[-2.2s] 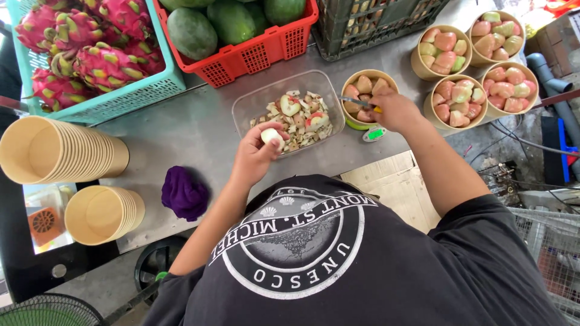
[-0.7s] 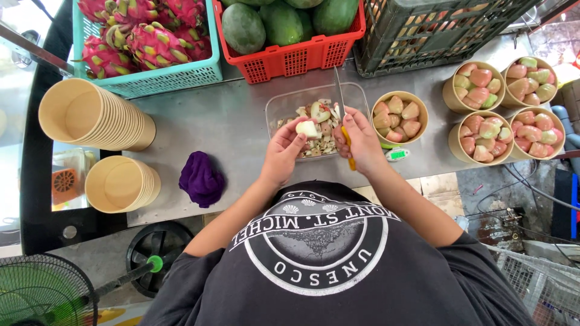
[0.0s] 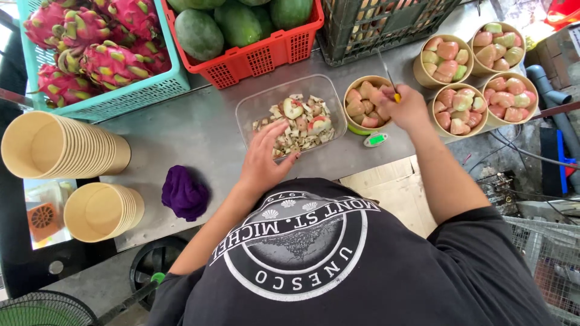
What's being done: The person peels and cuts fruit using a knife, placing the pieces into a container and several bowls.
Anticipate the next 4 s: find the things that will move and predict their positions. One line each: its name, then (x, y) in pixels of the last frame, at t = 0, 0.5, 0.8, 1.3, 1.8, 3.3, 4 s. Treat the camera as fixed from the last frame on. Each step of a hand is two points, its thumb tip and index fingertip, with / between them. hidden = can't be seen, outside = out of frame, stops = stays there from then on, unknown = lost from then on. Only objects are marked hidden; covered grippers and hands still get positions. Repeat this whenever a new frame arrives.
yellow-handled knife: (391, 81) (359, 99) (359, 92) (362, 97) (365, 100) (308, 136) (283, 114)
cut rose apple half: (318, 124) (318, 124) (318, 124) (318, 124) (318, 124) (275, 115) (281, 117)
left hand: (296, 155)/(286, 123) (292, 155)/(287, 134) (290, 154)/(286, 136) (290, 154)/(287, 137) (291, 157)/(289, 140) (285, 126)/(278, 101) (288, 129)/(288, 107)
right hand: (377, 97)/(385, 91) (366, 113)/(367, 107) (367, 108)/(367, 101) (369, 116)/(366, 106) (367, 118)/(366, 111) (313, 124)/(294, 108) (297, 124)/(290, 102)

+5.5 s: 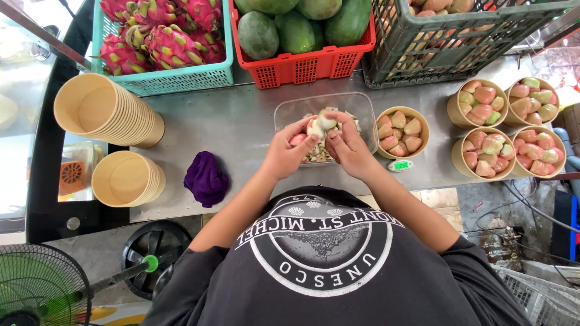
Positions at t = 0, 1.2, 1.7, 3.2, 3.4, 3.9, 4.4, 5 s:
yellow-handled knife: (325, 132) (418, 122) (408, 115) (336, 112) (342, 126) (420, 135) (417, 135) (403, 129)
cut rose apple half: (314, 129) (311, 139) (318, 149) (321, 133) (325, 134) (410, 140) hidden hidden
left hand: (315, 136)/(315, 117) (314, 144)/(317, 130) (313, 144)/(326, 134) (320, 150)/(308, 110) (328, 157)/(318, 114) (331, 160)/(329, 130) (323, 157)/(320, 131) (323, 156)/(322, 131)
right hand: (333, 131)/(326, 117) (402, 116)/(414, 116) (406, 129)/(414, 129) (343, 128)/(333, 114) (323, 146)/(329, 127) (412, 147)/(416, 137) (409, 148)/(417, 140) (402, 151)/(413, 138)

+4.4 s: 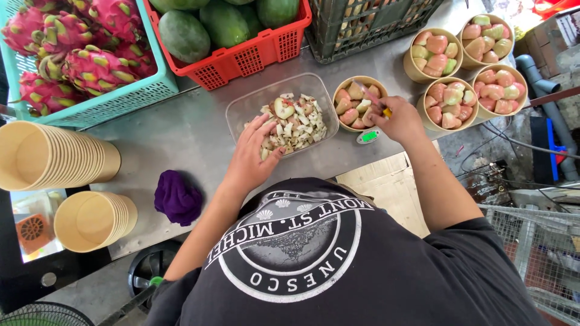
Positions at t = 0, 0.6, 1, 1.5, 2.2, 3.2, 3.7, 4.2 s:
yellow-handled knife: (377, 102) (362, 99) (371, 98) (374, 119) (313, 147) (306, 133) (288, 128) (305, 131)
cut rose apple half: (284, 108) (284, 108) (284, 108) (284, 104) (280, 127) (276, 129) (267, 128) (267, 127)
left hand: (281, 150)/(273, 123) (281, 148)/(275, 123) (273, 135)/(270, 116) (297, 113)/(279, 96) (288, 143)/(280, 100) (284, 145)/(275, 106) (279, 136)/(273, 109) (270, 131)/(276, 111)
right hand: (371, 117)/(378, 107) (365, 122)/(374, 106) (370, 120)/(376, 111) (366, 133)/(367, 121) (320, 156)/(307, 116) (317, 131)/(302, 137) (305, 143)/(294, 115) (306, 123)/(294, 113)

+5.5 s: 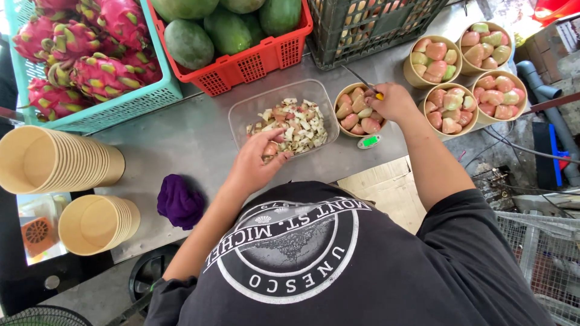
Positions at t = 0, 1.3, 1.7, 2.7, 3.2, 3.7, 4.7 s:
yellow-handled knife: (365, 84) (286, 146) (280, 141) (404, 102) (388, 87) (380, 88) (372, 108)
cut rose apple half: (271, 148) (281, 135) (286, 143) (379, 106) hidden hidden hidden
left hand: (286, 156)/(281, 130) (284, 152)/(277, 122) (282, 151)/(287, 132) (293, 159)/(282, 125) (293, 160)/(288, 133) (294, 162)/(291, 139) (290, 163)/(289, 142)
right hand: (367, 102)/(368, 95) (305, 160)/(293, 128) (304, 152)/(292, 134) (386, 104)/(388, 100) (382, 104)/(388, 94) (380, 100)/(383, 91) (366, 127)/(373, 121)

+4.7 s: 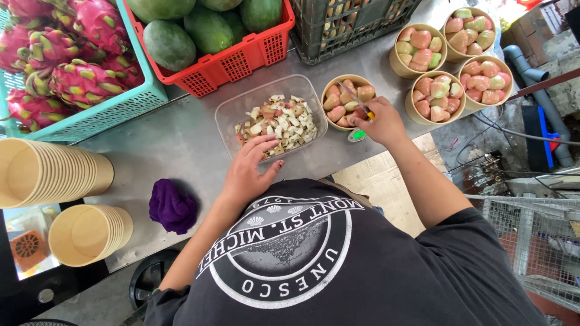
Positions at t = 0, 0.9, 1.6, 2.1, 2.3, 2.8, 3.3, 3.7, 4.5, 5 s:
yellow-handled knife: (360, 102) (364, 128) (202, 178) (173, 215) (176, 203) (312, 157) (467, 74) (490, 40) (474, 42) (362, 48)
purple cloth: (173, 206) (173, 206) (173, 206) (162, 230) (167, 203) (161, 159) (188, 139) stops
whole pale pink rose apple: hidden hidden hidden hidden hidden hidden outside outside outside (340, 18)
left hand: (279, 162)/(276, 142) (238, 159)/(231, 142) (139, 213)/(114, 204) (144, 233)/(170, 218) (154, 204)/(171, 192) (133, 153)/(152, 146) outside outside outside (336, 52)/(309, 1)
right hand: (355, 122)/(362, 115) (356, 122)/(363, 122) (204, 187)/(195, 169) (166, 229)/(166, 217) (177, 218)/(175, 203) (296, 160)/(295, 152) (468, 76)/(439, 67) (492, 43)/(466, 33) (481, 37)/(457, 30) (380, 65)/(377, 19)

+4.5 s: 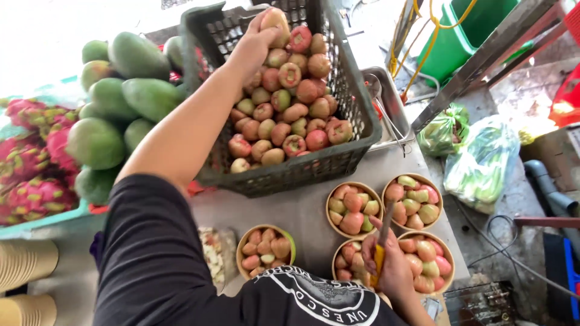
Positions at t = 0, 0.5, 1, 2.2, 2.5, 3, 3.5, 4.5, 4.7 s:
yellow-handled knife: (382, 240) (177, 295) outside (171, 306) (133, 308) (143, 287) (149, 286) outside outside
whole pale pink rose apple: (275, 26) (118, 299) outside (78, 318) outside (107, 308) (124, 302) outside outside
left hand: (280, 35)/(275, 10) (157, 290)/(139, 242) outside/(54, 319) (73, 300)/(122, 271) (108, 322)/(103, 277) (128, 302)/(127, 279) (141, 291)/(152, 272) (66, 322)/(115, 284) outside/(101, 296)
right hand: (385, 238)/(370, 219) (194, 313)/(189, 275) outside (164, 298)/(160, 266) (135, 325)/(140, 281) (151, 307)/(155, 275) (157, 305)/(157, 268) outside/(110, 303) outside/(114, 301)

